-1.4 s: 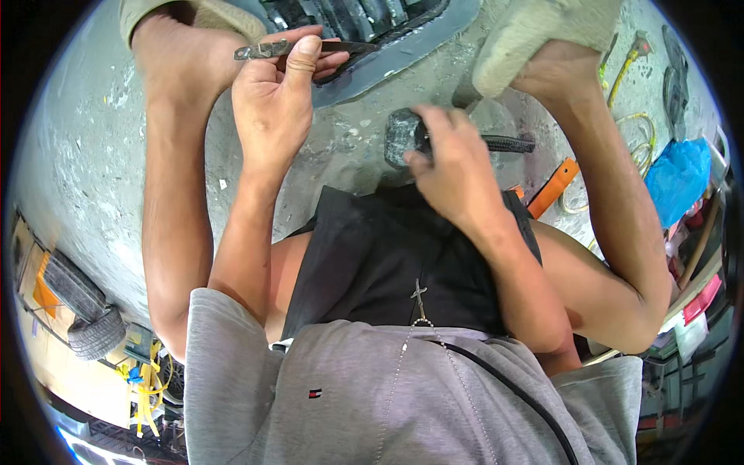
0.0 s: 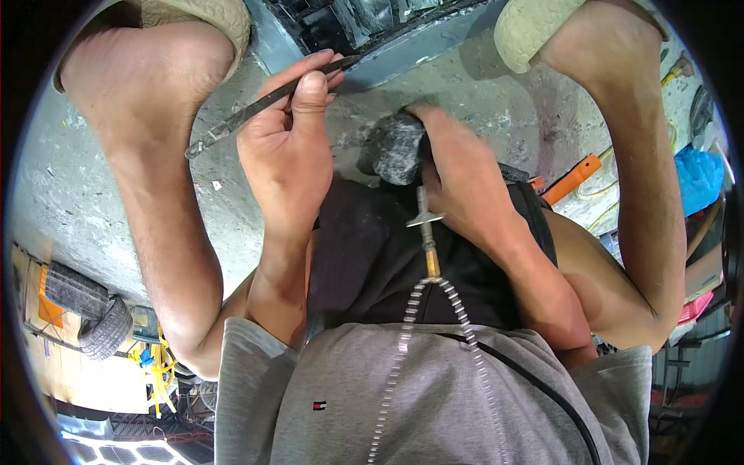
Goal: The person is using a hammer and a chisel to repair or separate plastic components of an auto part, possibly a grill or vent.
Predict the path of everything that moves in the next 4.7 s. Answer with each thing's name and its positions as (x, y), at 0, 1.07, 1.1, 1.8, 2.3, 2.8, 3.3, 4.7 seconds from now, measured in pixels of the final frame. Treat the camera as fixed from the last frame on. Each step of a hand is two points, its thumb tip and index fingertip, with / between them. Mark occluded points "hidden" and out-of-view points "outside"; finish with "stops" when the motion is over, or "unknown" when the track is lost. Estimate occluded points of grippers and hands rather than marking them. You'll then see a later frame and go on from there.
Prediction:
flat metal chisel: (273, 99) (310, 118) (312, 129) (278, 73) (280, 44) (299, 39) (298, 39) (355, 54)
black rubber mallet with steel handle: (418, 153) (430, 141) (431, 139) (713, 181) (601, 122) (587, 118) (585, 116) (581, 110)
left hand: (318, 69)/(327, 56) (348, 80)/(354, 66) (351, 81)/(356, 67) (325, 61)/(327, 53) (335, 47)/(324, 43) (343, 49)/(331, 41) (341, 50)/(334, 43) (360, 58)/(357, 54)
right hand: (438, 159)/(422, 114) (445, 152)/(433, 92) (446, 150)/(434, 89) (643, 238)/(654, 147) (564, 198)/(559, 154) (556, 192)/(553, 152) (551, 190)/(547, 152) (555, 186)/(546, 145)

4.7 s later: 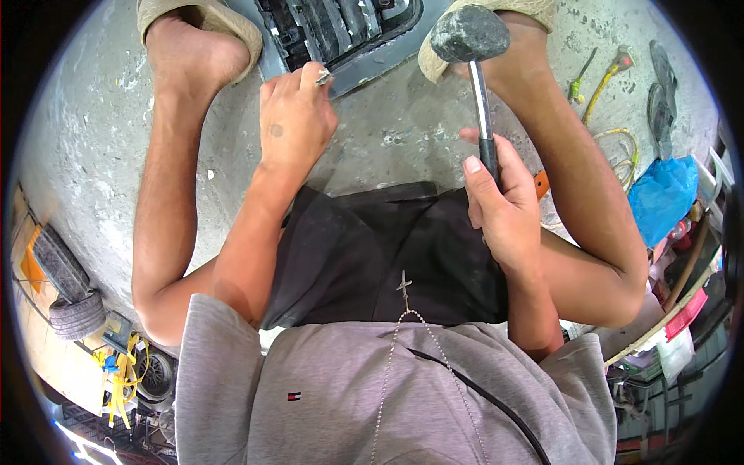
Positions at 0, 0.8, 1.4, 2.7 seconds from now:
flat metal chisel: (322, 79) (309, 67) (308, 87) (348, 72)
black rubber mallet with steel handle: (479, 91) (474, 88) (396, 100) (616, 98)
left hand: (325, 82)/(323, 79) (322, 76)/(318, 75) (311, 101)/(314, 85) (359, 88)/(349, 82)
right hand: (468, 156)/(462, 132) (464, 158)/(459, 139) (429, 188)/(432, 139) (611, 172)/(618, 141)

